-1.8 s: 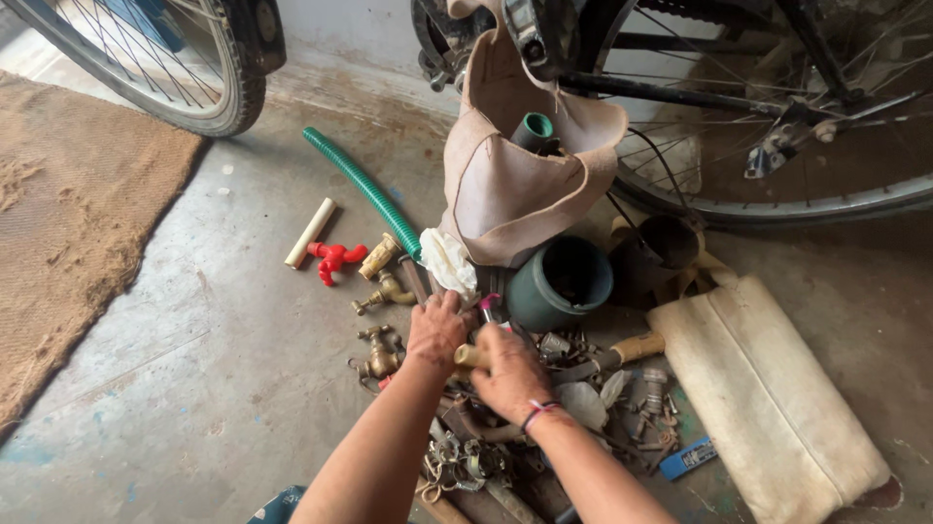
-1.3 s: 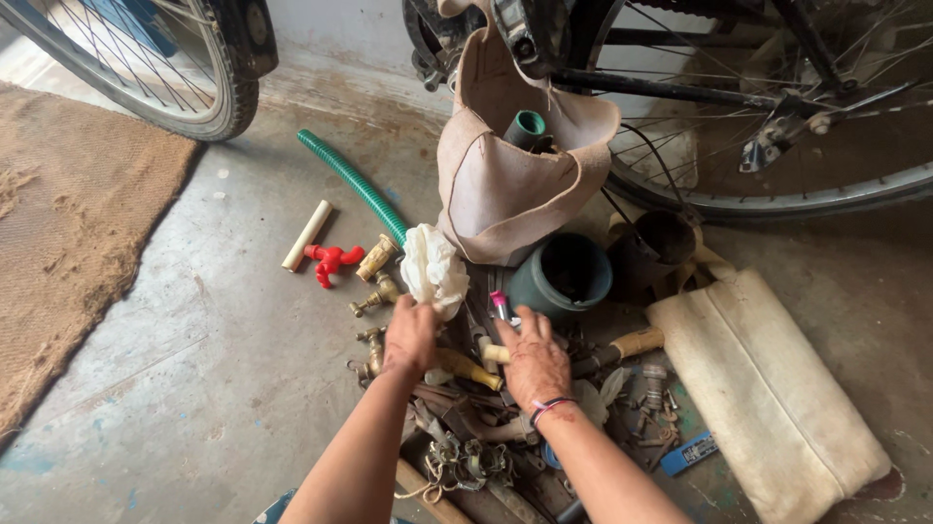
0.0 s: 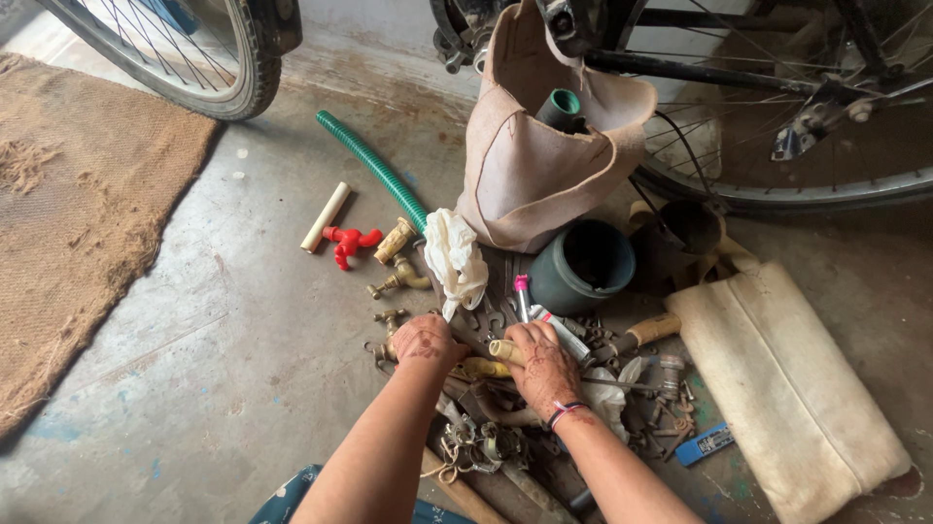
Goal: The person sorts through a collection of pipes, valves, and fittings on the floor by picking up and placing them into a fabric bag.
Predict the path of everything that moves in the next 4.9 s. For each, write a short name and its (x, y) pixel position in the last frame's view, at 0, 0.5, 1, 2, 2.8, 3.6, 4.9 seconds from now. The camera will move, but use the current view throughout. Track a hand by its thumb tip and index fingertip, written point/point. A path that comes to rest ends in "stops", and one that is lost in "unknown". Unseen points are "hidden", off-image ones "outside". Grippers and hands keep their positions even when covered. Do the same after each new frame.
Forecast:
beige fabric bag: (547, 157) (547, 157) (547, 157) (554, 197) (552, 202) (540, 209) (527, 303)
short cream pipe fitting: (506, 351) (538, 272) (680, 191) (691, 127) (644, 149) (620, 174) hidden
short cream pipe piece: hidden (507, 259) (565, 185) hidden (429, 112) stops
dark pipe with green rim: (558, 111) (558, 111) (558, 111) (558, 111) (558, 111) hidden (566, 416)
left hand: (467, 351)/(441, 337) (494, 267)/(491, 297) (518, 197)/(488, 225) (593, 161)/(566, 162) (573, 125)/(578, 167) (571, 150)/(577, 141) (505, 177)/(491, 208)
right hand: (503, 359)/(505, 335) (516, 279)/(534, 274) (644, 205)/(642, 206) (670, 166)/(707, 105) (654, 158)/(654, 126) (634, 177)/(621, 156) (583, 293)/(558, 288)

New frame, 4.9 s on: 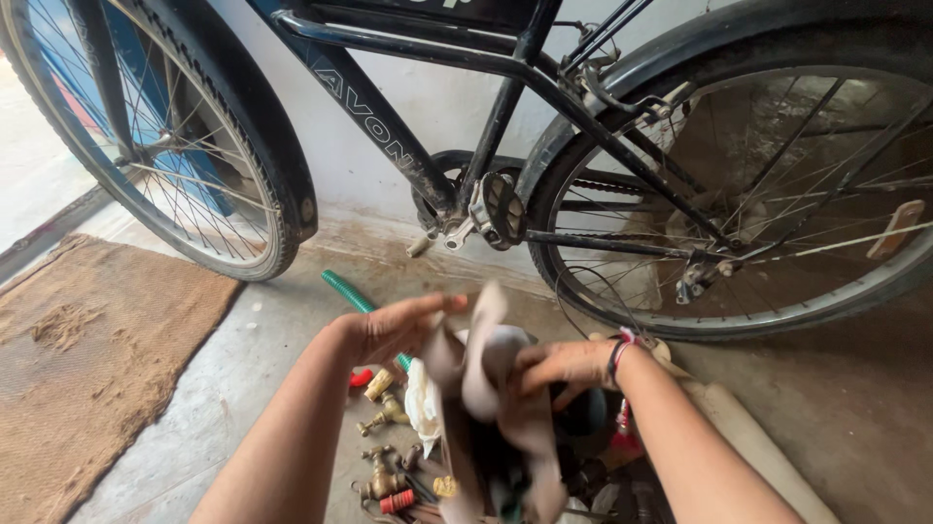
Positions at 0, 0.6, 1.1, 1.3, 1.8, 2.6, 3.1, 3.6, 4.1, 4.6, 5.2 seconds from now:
beige fabric bag: (496, 400) (475, 411) (474, 377) stops
short cream pipe fitting: hidden (474, 312) (470, 302) (472, 303) (480, 295) (480, 283) (478, 283) (484, 306) (458, 263) (428, 225) (418, 236)
left hand: (454, 304)/(453, 323) (441, 321)/(418, 313) (406, 322)/(385, 296) (405, 322)/(386, 294) (416, 301)/(398, 275) (443, 272)/(431, 235) (440, 299)/(431, 268) (423, 293)/(418, 264) (346, 346)/(314, 322) (347, 339)/(316, 316) (316, 310)/(288, 324)
right hand: (519, 390)/(506, 386) (498, 333)/(503, 318) (462, 319)/(471, 307) (462, 323)/(468, 312) (467, 324)/(478, 302) (463, 334)/(476, 282) (462, 334)/(476, 282) (501, 323)/(481, 317) (468, 282)/(459, 280) (442, 265)/(426, 231) (433, 254)/(420, 249)

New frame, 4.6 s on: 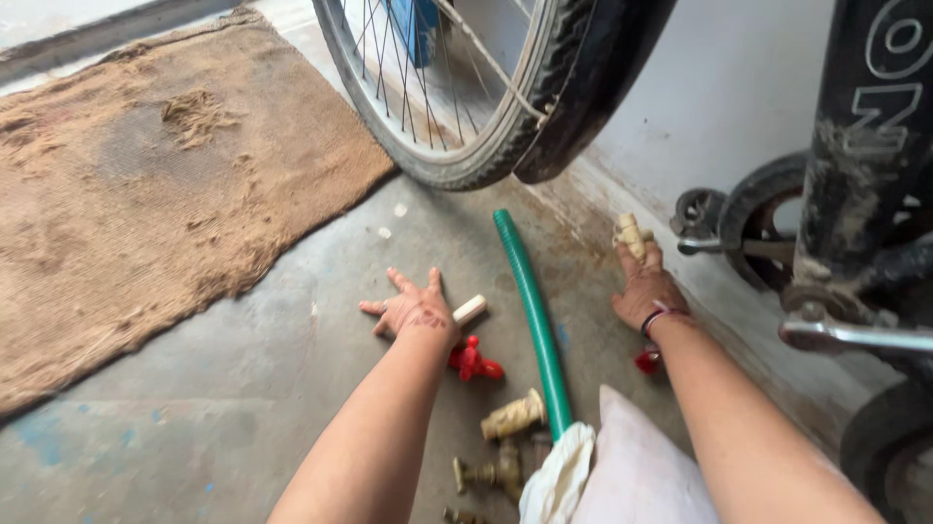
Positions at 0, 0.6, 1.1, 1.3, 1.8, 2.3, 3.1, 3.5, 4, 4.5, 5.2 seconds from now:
beige fabric bag: (641, 473) (641, 473) (641, 473) (641, 473) (641, 473) (571, 514) (587, 511) (612, 510) (727, 462) (768, 452) (796, 463)
long cream PVC pipe: (459, 313) (459, 313) (455, 326) (455, 349) (423, 435) (407, 493) stops
short cream pipe fitting: (631, 237) (599, 238) (562, 316) (594, 327) outside outside hidden hidden hidden hidden hidden
short cream pipe piece: hidden hidden hidden (603, 370) outside outside hidden hidden hidden hidden hidden
red plastic tap: (472, 362) (472, 362) (472, 362) (492, 378) (441, 373) stops
dark pipe with green rim: hidden hidden hidden hidden hidden hidden hidden outside outside (928, 510) outside
left hand: (455, 330)/(430, 272) (434, 263)/(391, 258) (451, 314)/(453, 297) (447, 358)/(446, 331) (419, 467)/(409, 433) outside outside outside outside/(698, 502) outside/(849, 506) outside/(837, 467)
right hand: (616, 299)/(622, 242) (606, 272)/(591, 254) (568, 359)/(561, 348) (588, 381)/(587, 351) outside outside outside outside outside outside outside

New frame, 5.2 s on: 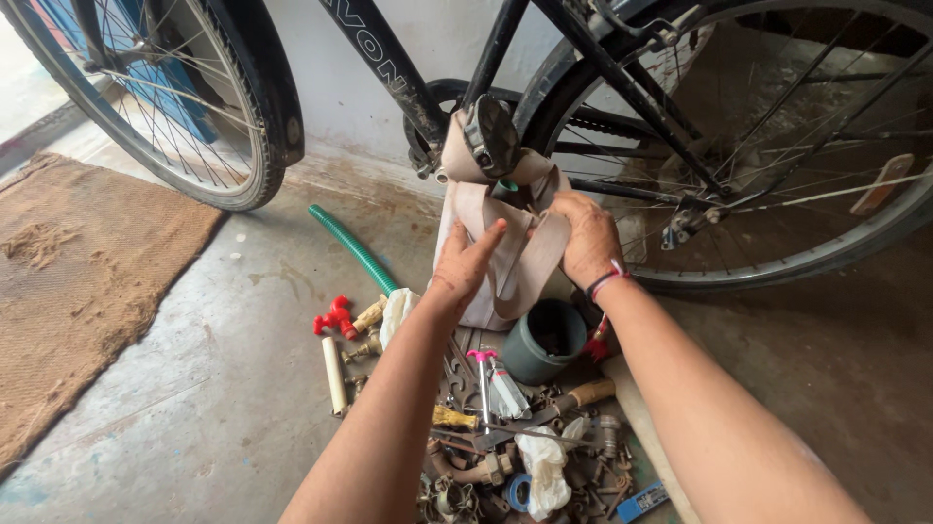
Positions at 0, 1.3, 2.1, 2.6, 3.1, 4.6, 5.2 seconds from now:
green ribbed hose: (354, 247) (354, 247) (354, 247) (354, 247) (354, 247) (354, 247) (344, 226)
long cream PVC pipe: (335, 376) (335, 376) (329, 343) (380, 317) (467, 335) (483, 344) (484, 346)
worn cream valve fitting: (370, 314) (370, 314) (370, 314) (370, 314) (367, 300) (386, 296) (406, 287)
left hand: (500, 222)/(476, 213) (380, 414)/(359, 364) (346, 370)/(317, 366) (378, 339)/(373, 327) (373, 308)/(362, 318) (379, 303)/(376, 282) (408, 300)/(405, 280)
right hand: (539, 227)/(548, 213) (472, 363)/(481, 307) (463, 389)/(456, 364) (452, 360)/(453, 339) (463, 313)/(459, 328) (465, 336)/(467, 339) (468, 339)/(470, 344)

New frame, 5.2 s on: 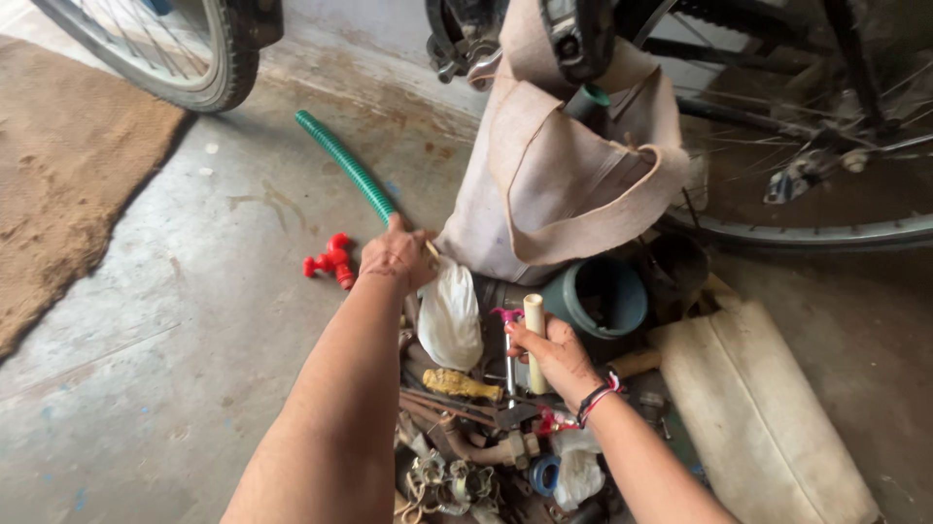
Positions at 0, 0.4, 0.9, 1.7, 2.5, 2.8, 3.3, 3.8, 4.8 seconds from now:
beige fabric bag: (557, 175) (557, 175) (557, 175) (557, 175) (557, 175) (557, 175) (557, 175) (565, 220) (571, 229)
green ribbed hose: (354, 170) (362, 172) (343, 176) (451, 291) (617, 495) outside outside outside outside
long cream PVC pipe: (535, 344) (551, 345) (555, 341) (583, 377) (673, 449) (784, 403) outside outside outside
worn cream valve fitting: (430, 250) (440, 264) (389, 259) (439, 323) (557, 456) (543, 418) hidden hidden hidden
left hand: (434, 270)/(430, 242) (443, 282)/(434, 242) (399, 273)/(378, 253) (455, 348)/(442, 321) (578, 483)/(565, 479) (560, 449)/(501, 356) (587, 365)/(529, 171) (592, 300)/(580, 137) (633, 278)/(690, 153)
right hand: (512, 329)/(511, 332) (528, 326)/(530, 332) (531, 322)/(534, 330) (533, 335)/(543, 350) (585, 469)/(589, 379) (701, 451)/(712, 396) outside outside outside

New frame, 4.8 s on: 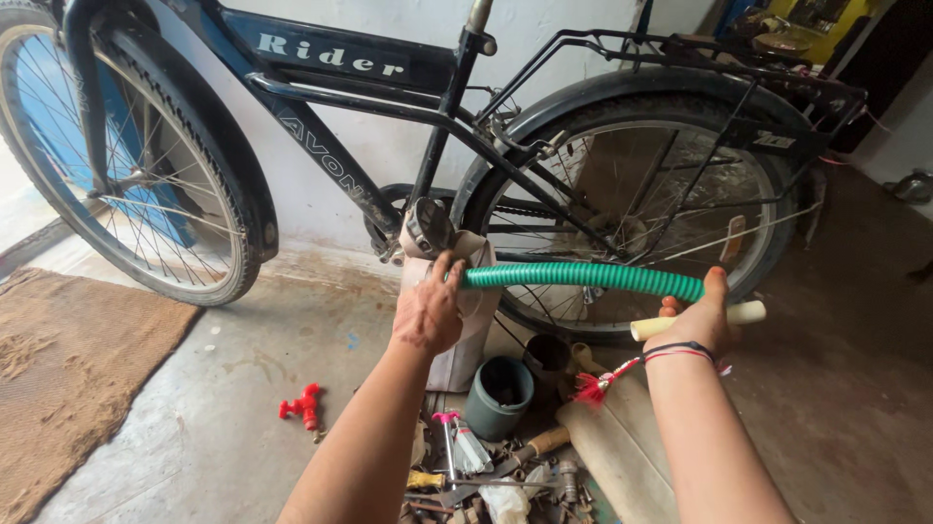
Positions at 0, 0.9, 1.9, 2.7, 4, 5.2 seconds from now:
beige fabric bag: (455, 309) (446, 302) (444, 335) (440, 325) (437, 331) (439, 339)
green ribbed hose: (583, 274) (591, 256) (459, 321) (457, 324) (478, 335) (474, 321)
long cream PVC pipe: (698, 322) (726, 289) (526, 293) (494, 299) (503, 285) (482, 352)
left hand: (451, 317)/(460, 258) (459, 335)/(454, 291) (464, 406)/(466, 374) (458, 393)/(457, 354) (437, 391)/(426, 341) (448, 410)/(440, 351)
right hand: (719, 266)/(702, 290) (735, 231)/(743, 250) (495, 290)/(509, 284) (467, 321)/(479, 301) (481, 301)/(502, 267) (471, 365)/(472, 336)

